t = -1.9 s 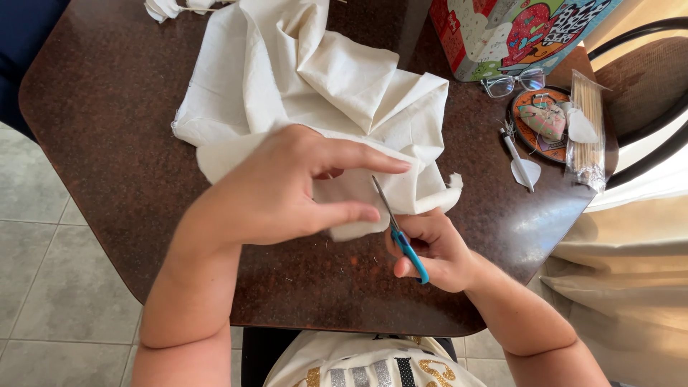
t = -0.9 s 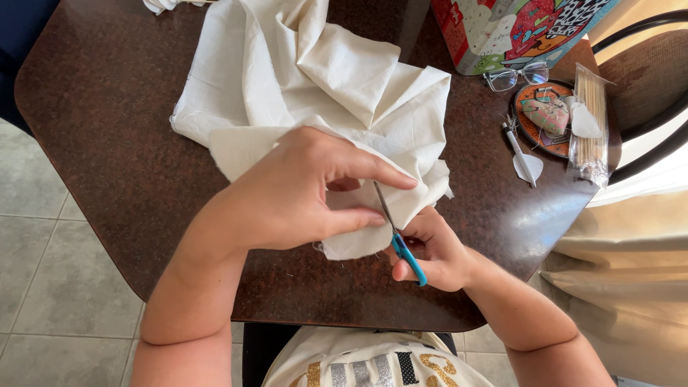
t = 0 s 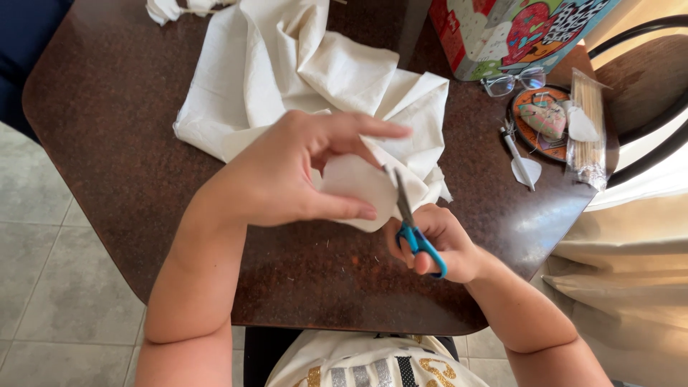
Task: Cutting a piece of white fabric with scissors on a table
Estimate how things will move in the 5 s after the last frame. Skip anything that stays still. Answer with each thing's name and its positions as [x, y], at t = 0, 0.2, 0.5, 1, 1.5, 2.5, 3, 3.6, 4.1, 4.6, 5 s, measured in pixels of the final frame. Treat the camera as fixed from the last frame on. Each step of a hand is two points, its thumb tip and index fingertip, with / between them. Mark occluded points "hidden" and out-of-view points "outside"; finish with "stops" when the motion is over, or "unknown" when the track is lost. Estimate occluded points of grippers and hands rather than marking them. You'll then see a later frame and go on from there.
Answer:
blue-handled scissors: [409, 226] [412, 206] [374, 232] [365, 245] [374, 247] [349, 210] [445, 132] [371, 229] [371, 221] [371, 226] [373, 219]
large white fabric: [319, 95] [322, 77] [319, 120] [312, 130] [310, 139] [319, 115] [324, 105] [308, 105] [317, 105] stops
left hand: [378, 220]/[409, 135] [394, 204]/[395, 117] [358, 239]/[345, 194] [339, 209]/[334, 198] [342, 219]/[334, 205] [405, 251]/[402, 262] [354, 140]/[346, 137] [347, 152]/[339, 154] [350, 167]/[345, 174] [347, 166]/[340, 174] [356, 177]/[346, 192]
right hand: [422, 265]/[418, 263] [422, 242]/[414, 248] [367, 267]/[378, 269] [356, 279]/[367, 276] [371, 287]/[385, 276] [366, 226]/[368, 207] [427, 138]/[457, 139] [364, 254]/[367, 267] [358, 241]/[370, 258] [360, 244]/[373, 266] [360, 236]/[365, 257]

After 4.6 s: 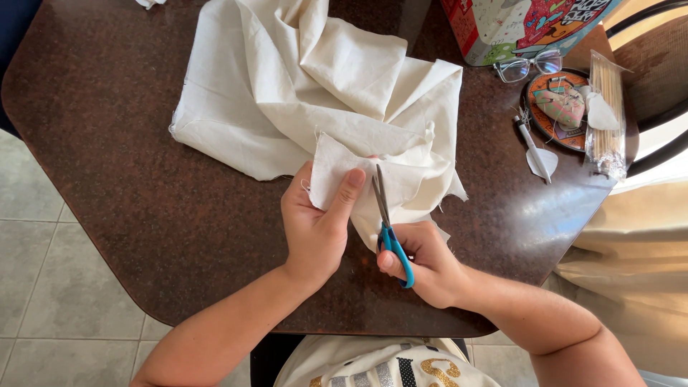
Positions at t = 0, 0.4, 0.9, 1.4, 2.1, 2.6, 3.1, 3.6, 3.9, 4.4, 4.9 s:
blue-handled scissors: [387, 228] [388, 221] [390, 219] [387, 224] [394, 224] [397, 226] [394, 228] [401, 232] [398, 233] [401, 237] [402, 237]
petal-shaped white fabric piece: hidden hidden hidden hidden [341, 180] [351, 183] [343, 182] [357, 189] [350, 189] [364, 203] [358, 200]
left hand: [363, 167]/[356, 175] [372, 178]/[361, 193] [374, 179]/[362, 195] [369, 164]/[365, 171] [376, 175]/[371, 178] [368, 190]/[359, 202] [364, 173]/[363, 182] [374, 190]/[370, 197] [369, 182]/[365, 193] [378, 201]/[366, 210] [359, 191]/[354, 198]
right hand: [376, 249]/[388, 270] [376, 240]/[380, 260] [376, 240]/[387, 258] [372, 242]/[393, 259] [381, 255]/[403, 265] [388, 262]/[403, 269] [385, 265]/[409, 269] [395, 269]/[408, 272] [391, 272]/[414, 272] [401, 284]/[404, 276] [399, 280]/[422, 273]

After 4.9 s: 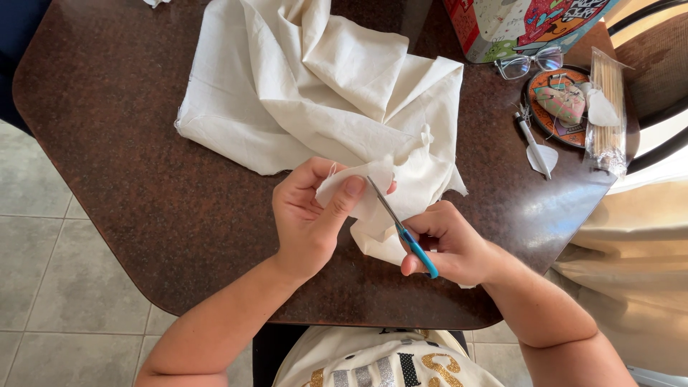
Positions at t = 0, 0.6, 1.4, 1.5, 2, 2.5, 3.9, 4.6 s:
blue-handled scissors: [401, 227] [405, 226] [401, 226] [401, 226] [402, 226] [406, 227] outside [470, 211]
large white fabric: [326, 98] [327, 98] [326, 100] [326, 99] [325, 99] [327, 99] [391, 112] [369, 125]
petal-shaped white fabric piece: [358, 188] [364, 199] [368, 200] [369, 200] [377, 203] [387, 208] [632, 95] [602, 108]
left hand: [359, 179]/[354, 187] [373, 192]/[364, 199] [369, 189]/[361, 196] [369, 191]/[361, 196] [373, 195]/[363, 200] [383, 204]/[376, 206] [365, 173]/[355, 150] [396, 211]/[366, 218]
right hand: [398, 267]/[421, 262] [402, 269]/[423, 262] [401, 269]/[419, 265] [401, 271]/[419, 265] [399, 271]/[414, 265] [402, 270]/[412, 263] outside/[654, 122] [484, 242]/[439, 209]

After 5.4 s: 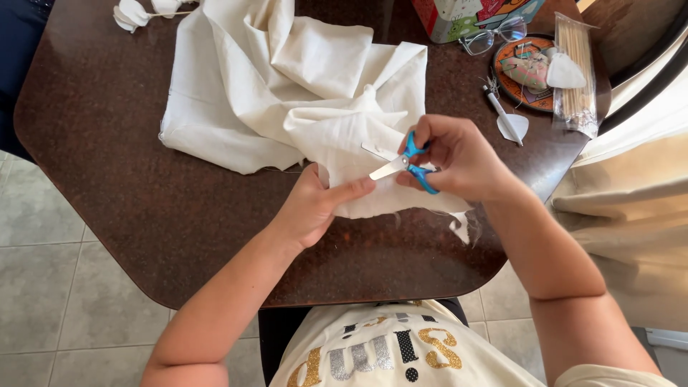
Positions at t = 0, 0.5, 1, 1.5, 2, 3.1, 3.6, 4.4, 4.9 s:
blue-handled scissors: [402, 162] [469, 121] [422, 87] [379, 163] [360, 172] [359, 172] [360, 171] stops
large white fabric: [306, 99] [300, 85] [293, 87] [269, 79] [272, 83] stops
left hand: [381, 177]/[376, 162] [376, 151]/[352, 187] [376, 170]/[353, 181] [316, 122]/[296, 84] [333, 136]/[312, 93] [326, 132]/[300, 88] [328, 135]/[304, 90] [343, 145]/[322, 100] [346, 147]/[328, 100]
right hand: [397, 186]/[417, 153] [424, 154]/[435, 133] [393, 101]/[418, 107] [363, 187]/[370, 194] [347, 192]/[357, 200] [350, 192]/[364, 207] stops

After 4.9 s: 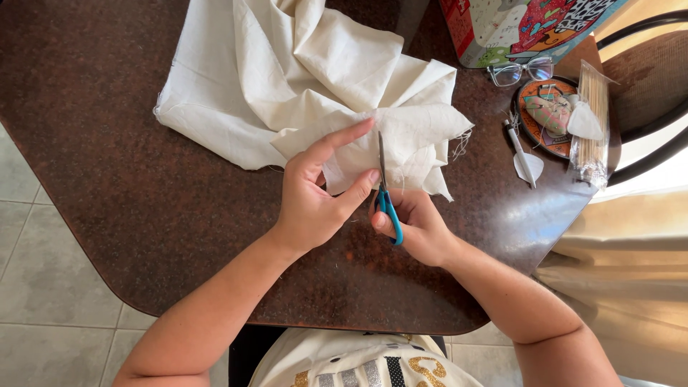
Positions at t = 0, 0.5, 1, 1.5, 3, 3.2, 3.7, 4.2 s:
left hand: [380, 171]/[373, 118] [377, 171]/[366, 112] [368, 157]/[358, 122] [375, 165]/[357, 119] [372, 162]/[362, 120] [374, 161]/[362, 122] [376, 169]/[366, 119] [372, 175]/[367, 130]
right hand: [365, 212]/[375, 228] [368, 211]/[377, 228] [364, 216]/[378, 232] [368, 213]/[379, 232] [368, 216]/[383, 232] [364, 219]/[380, 235] [368, 219]/[385, 235] [367, 231]/[390, 241]

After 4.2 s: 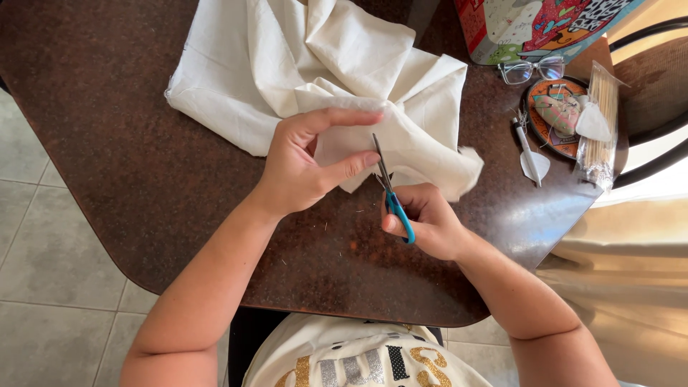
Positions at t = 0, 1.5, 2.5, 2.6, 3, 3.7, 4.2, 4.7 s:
blue-handled scissors: [389, 190] [398, 196] [396, 200] [397, 201] [404, 191] [396, 191] [395, 191] [397, 184]
large white fabric: [323, 82] [318, 92] [319, 95] [319, 95] [320, 87] [318, 85] [321, 69] [321, 64]
left hand: [383, 161]/[380, 116] [375, 181]/[380, 137] [382, 197]/[393, 153] [381, 197]/[392, 154] [367, 178]/[371, 136] [375, 177]/[381, 140] [391, 167]/[376, 103] [386, 160]/[365, 149]
right hand: [374, 219]/[396, 230] [389, 228]/[415, 231] [390, 234]/[412, 236] [391, 233]/[414, 235] [401, 224]/[427, 229] [394, 222]/[418, 228] [385, 224]/[404, 230] [384, 213]/[402, 222]

